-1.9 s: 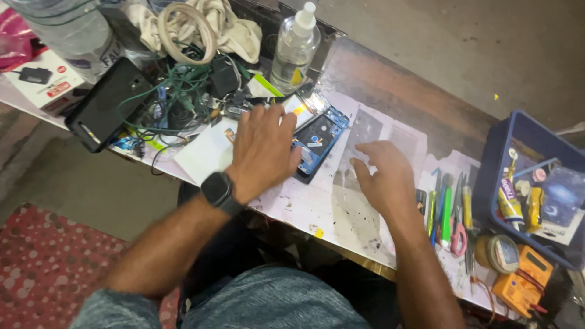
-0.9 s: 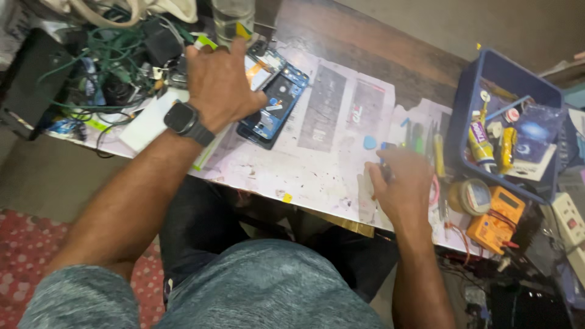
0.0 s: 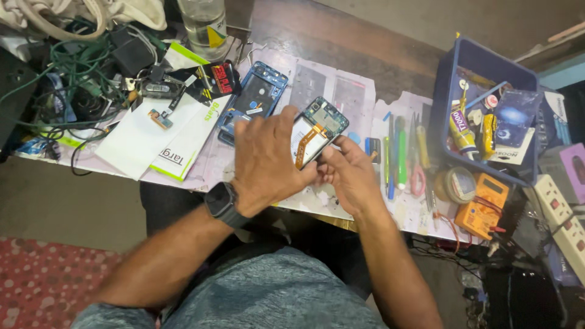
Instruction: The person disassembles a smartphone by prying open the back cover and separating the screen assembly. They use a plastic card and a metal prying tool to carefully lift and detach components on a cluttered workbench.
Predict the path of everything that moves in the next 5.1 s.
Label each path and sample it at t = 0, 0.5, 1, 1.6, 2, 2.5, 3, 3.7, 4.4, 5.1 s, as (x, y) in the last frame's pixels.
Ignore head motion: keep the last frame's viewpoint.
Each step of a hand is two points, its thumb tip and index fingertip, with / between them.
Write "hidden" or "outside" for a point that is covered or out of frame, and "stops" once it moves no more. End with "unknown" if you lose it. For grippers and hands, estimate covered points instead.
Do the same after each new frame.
opened smartphone with black screen: (311, 139) (319, 151) (313, 151) (304, 139) (293, 136) (310, 141) (331, 150) (338, 157) (343, 164) (343, 158)
left hand: (315, 165)/(294, 106) (306, 137)/(314, 131) (292, 112)/(337, 124) (282, 109)/(317, 111) (264, 103)/(306, 103) (289, 109)/(312, 101) (317, 144)/(317, 107) (330, 142)/(334, 106) (325, 144)/(332, 116) (326, 145)/(331, 122)
right hand: (328, 151)/(321, 141) (341, 154)/(332, 146) (330, 151)/(327, 143) (284, 177)/(316, 125) (330, 190)/(361, 166) (304, 193)/(337, 146) (338, 192)/(336, 147) (342, 191)/(337, 140) (345, 193)/(334, 150) (349, 189)/(333, 152)

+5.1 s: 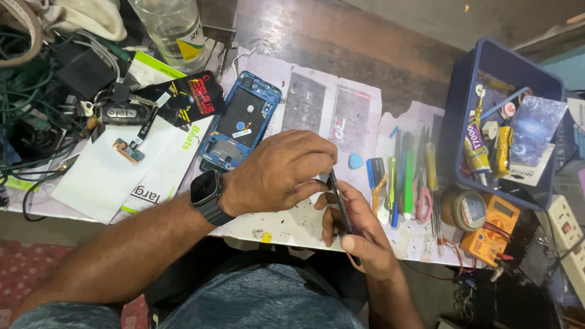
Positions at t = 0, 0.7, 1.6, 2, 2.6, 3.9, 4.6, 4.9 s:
opened smartphone with black screen: (342, 210) (336, 212) (335, 217) (335, 210) (325, 195) (338, 205) (330, 189) (314, 187)
left hand: (323, 188)/(328, 167) (321, 196)/(332, 166) (316, 198)/(323, 172) (318, 198)/(324, 155) (318, 167)/(321, 152) (324, 182)/(330, 160) (330, 195)/(336, 141) (322, 185)/(333, 145)
right hand: (349, 240)/(331, 182) (352, 240)/(327, 184) (340, 235)/(326, 181) (350, 231)/(328, 179) (336, 210)/(324, 178) (337, 240)/(326, 169) (310, 216)/(345, 154) (317, 208)/(336, 154)

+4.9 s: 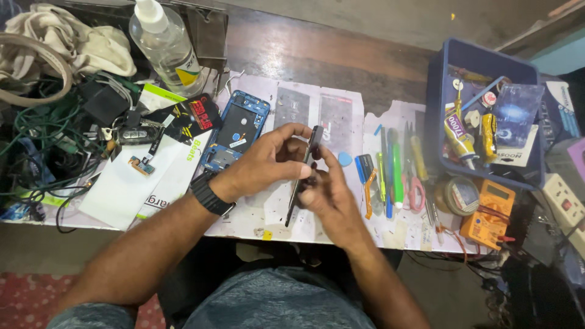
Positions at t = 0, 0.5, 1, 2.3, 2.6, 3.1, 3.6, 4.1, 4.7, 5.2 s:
opened smartphone with black screen: (302, 176) (306, 192) (305, 192) (301, 196) stops
left hand: (307, 172)/(316, 138) (314, 195)/(332, 160) (313, 194)/(332, 163) (312, 196)/(331, 167) (311, 195)/(328, 168) stops
right hand: (305, 194)/(321, 148) (331, 178)/(346, 155) (332, 178)/(350, 168) (330, 184)/(344, 173) (329, 184)/(344, 176) (330, 185)/(345, 175) (329, 185)/(344, 172) (330, 185)/(345, 174) stops

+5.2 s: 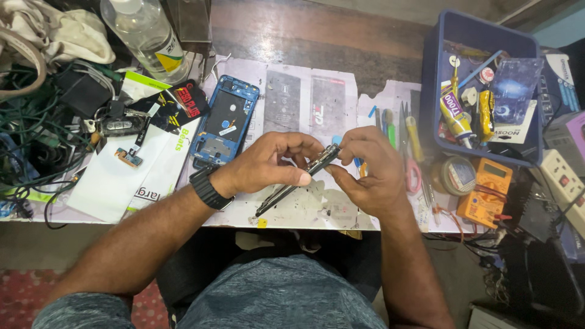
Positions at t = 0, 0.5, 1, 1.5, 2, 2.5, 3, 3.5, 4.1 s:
opened smartphone with black screen: (297, 181) (301, 179) (306, 174) (314, 174) (324, 174) (326, 170) (318, 175) (307, 184) (309, 185)
left hand: (306, 182)/(325, 153) (307, 187)/(325, 148) (307, 190)/(323, 142) (302, 204)/(326, 143) (307, 205)/(327, 139) (307, 203)/(330, 138) (312, 210)/(342, 151) (297, 226)/(323, 162) (302, 230)/(323, 165)
right hand: (326, 168)/(344, 154) (330, 171)/(346, 159) (330, 172)/(348, 163) (327, 202)/(358, 145) (327, 198)/(361, 148) (322, 193)/(366, 138) (307, 195)/(365, 149) (296, 204)/(356, 157) (302, 207)/(358, 153)

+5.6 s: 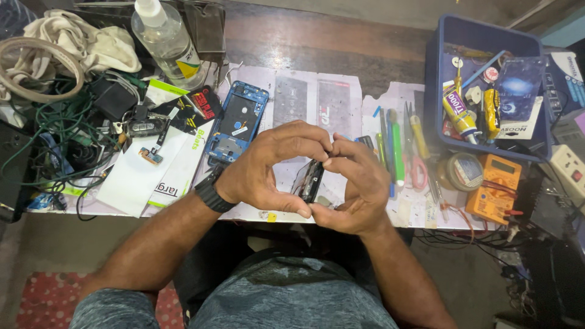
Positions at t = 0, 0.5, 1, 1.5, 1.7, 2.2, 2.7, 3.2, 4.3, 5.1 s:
opened smartphone with black screen: (309, 181) (308, 175) (305, 169) (306, 169) (308, 168) (306, 154) (304, 146) (302, 154) (306, 164) (313, 172)
blue patterned plastic card: (519, 89) (519, 89) (519, 89) (519, 89) (519, 89) (519, 89) (519, 89) (519, 89) (497, 89) (356, 163)
left hand: (306, 221)/(322, 162) (306, 194)/(312, 158) (305, 184)/(301, 158) (302, 174)/(293, 155) (298, 166)/(290, 150) (293, 134)/(290, 123) (299, 115)/(294, 107) (294, 123)/(290, 117) (304, 125)/(304, 124) (293, 179)/(303, 162)
right hand: (308, 201)/(329, 163) (303, 194)/(346, 158) (289, 170)/(328, 154) (293, 166)/(322, 152) (293, 164)/(324, 154) (282, 146)/(329, 133) (341, 188)/(367, 169) (570, 112)/(575, 106) (514, 84)/(532, 69) (395, 159)/(388, 151)

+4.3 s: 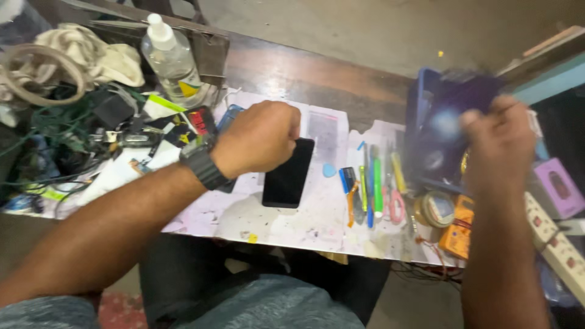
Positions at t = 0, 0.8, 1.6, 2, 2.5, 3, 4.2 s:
opened smartphone with black screen: (287, 174) (291, 178) (290, 174) (289, 176) (289, 180) (278, 185) (275, 178)
blue patterned plastic card: (454, 123) (328, 171) (312, 167) (314, 165) (309, 164) (297, 172) (306, 180)
left hand: (288, 138)/(288, 138) (273, 184)/(283, 168) (271, 184)/(280, 169) (272, 186)/(282, 167) (274, 184)/(280, 167) (275, 207)/(294, 154) (257, 183)/(297, 178)
right hand: (469, 121)/(482, 109) (364, 172)/(358, 164) (354, 167)/(340, 162) (353, 166)/(334, 160) (350, 166)/(328, 157) (339, 164)/(320, 163) (349, 206)/(336, 189)

